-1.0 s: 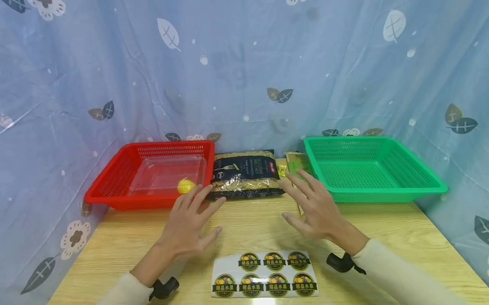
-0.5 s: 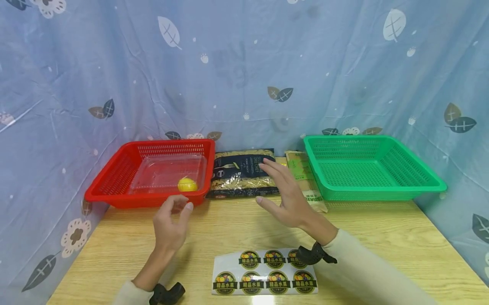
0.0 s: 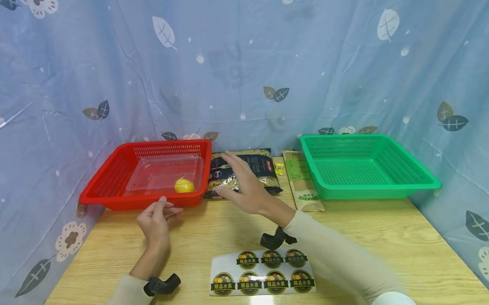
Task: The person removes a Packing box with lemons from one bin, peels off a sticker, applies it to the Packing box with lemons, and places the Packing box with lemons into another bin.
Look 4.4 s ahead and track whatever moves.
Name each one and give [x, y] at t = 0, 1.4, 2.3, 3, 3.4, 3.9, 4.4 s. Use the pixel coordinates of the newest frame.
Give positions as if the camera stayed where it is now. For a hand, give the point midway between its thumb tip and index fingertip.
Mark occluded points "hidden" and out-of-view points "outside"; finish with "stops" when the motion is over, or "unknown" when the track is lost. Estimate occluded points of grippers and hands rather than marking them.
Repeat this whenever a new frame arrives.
clear plastic box with a lemon: [166, 175] [166, 175] [156, 173] [153, 173] [152, 166] [157, 162] [167, 158]
left hand: [167, 202] [156, 198] stops
right hand: [220, 171] [190, 176] [182, 157] [176, 171] [178, 160] [186, 150] [204, 141]

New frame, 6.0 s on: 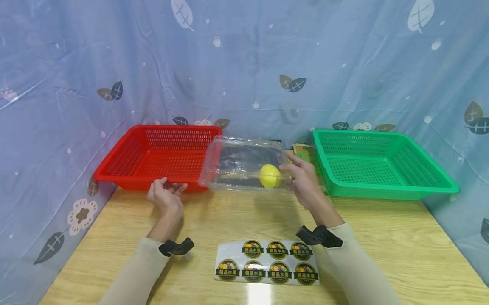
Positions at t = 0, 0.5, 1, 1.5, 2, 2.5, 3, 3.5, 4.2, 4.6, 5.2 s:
clear plastic box with a lemon: [245, 165] [255, 182] [257, 196] [259, 200] stops
left hand: [166, 180] [167, 179] [166, 181] [167, 183] [188, 193] [204, 196] [235, 254] [231, 271] stops
right hand: [286, 158] [295, 174] [295, 185] [295, 187] [303, 178] [282, 201] [262, 245] [253, 253] [252, 253] [253, 254] [256, 256]

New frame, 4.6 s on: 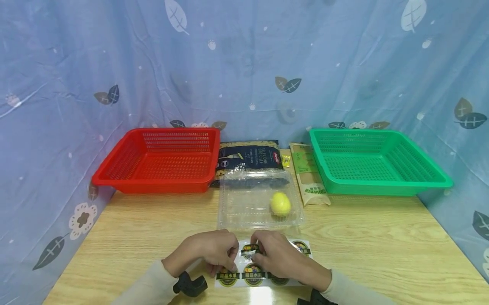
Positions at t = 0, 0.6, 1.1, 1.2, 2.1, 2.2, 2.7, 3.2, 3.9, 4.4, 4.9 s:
round black and gold fruit sticker: [250, 250] [250, 252] [257, 245] [257, 243] [261, 199] [262, 195] [262, 189] [260, 192] stops
left hand: [233, 271] [232, 271] [230, 267] [230, 264] [252, 204] [254, 201] [254, 196] stops
right hand: [254, 253] [256, 255] [265, 246] [265, 243] [265, 196] [265, 192] [267, 184] [266, 193] [261, 196] stops

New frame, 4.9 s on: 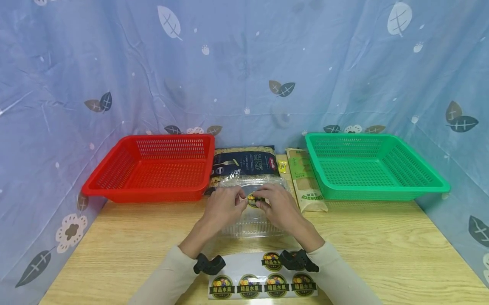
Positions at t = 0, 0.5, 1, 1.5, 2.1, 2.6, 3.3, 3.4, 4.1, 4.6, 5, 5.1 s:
clear plastic box with a lemon: [254, 208] [254, 208] [254, 208] [254, 208] [254, 208] [254, 208] [255, 208] [255, 208] [257, 207] [267, 193] [284, 174] [288, 171]
round black and gold fruit sticker: [253, 200] [253, 200] [254, 199] [255, 199] [255, 199] [255, 199] [255, 199] [255, 199] [257, 199] [264, 184] [278, 165] [282, 160]
left hand: [246, 202] [247, 203] [246, 200] [242, 210] [218, 209] [215, 203] [219, 200] [219, 201] [220, 201] [225, 189] [240, 175] [244, 171]
right hand: [255, 201] [257, 202] [261, 195] [270, 203] [308, 183] [382, 165] [412, 184] [414, 187] stops

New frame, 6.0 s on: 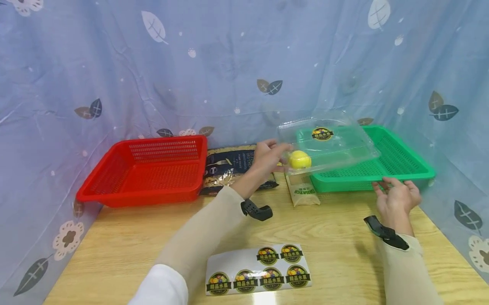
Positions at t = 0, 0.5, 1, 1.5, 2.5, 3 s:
clear plastic box with a lemon: [326, 144] [353, 140] [348, 152] [347, 156] stops
round black and gold fruit sticker: [322, 134] [350, 129] [350, 145] [348, 152] stops
left hand: [286, 142] [314, 133] [326, 150] [326, 158] [306, 156] [288, 157]

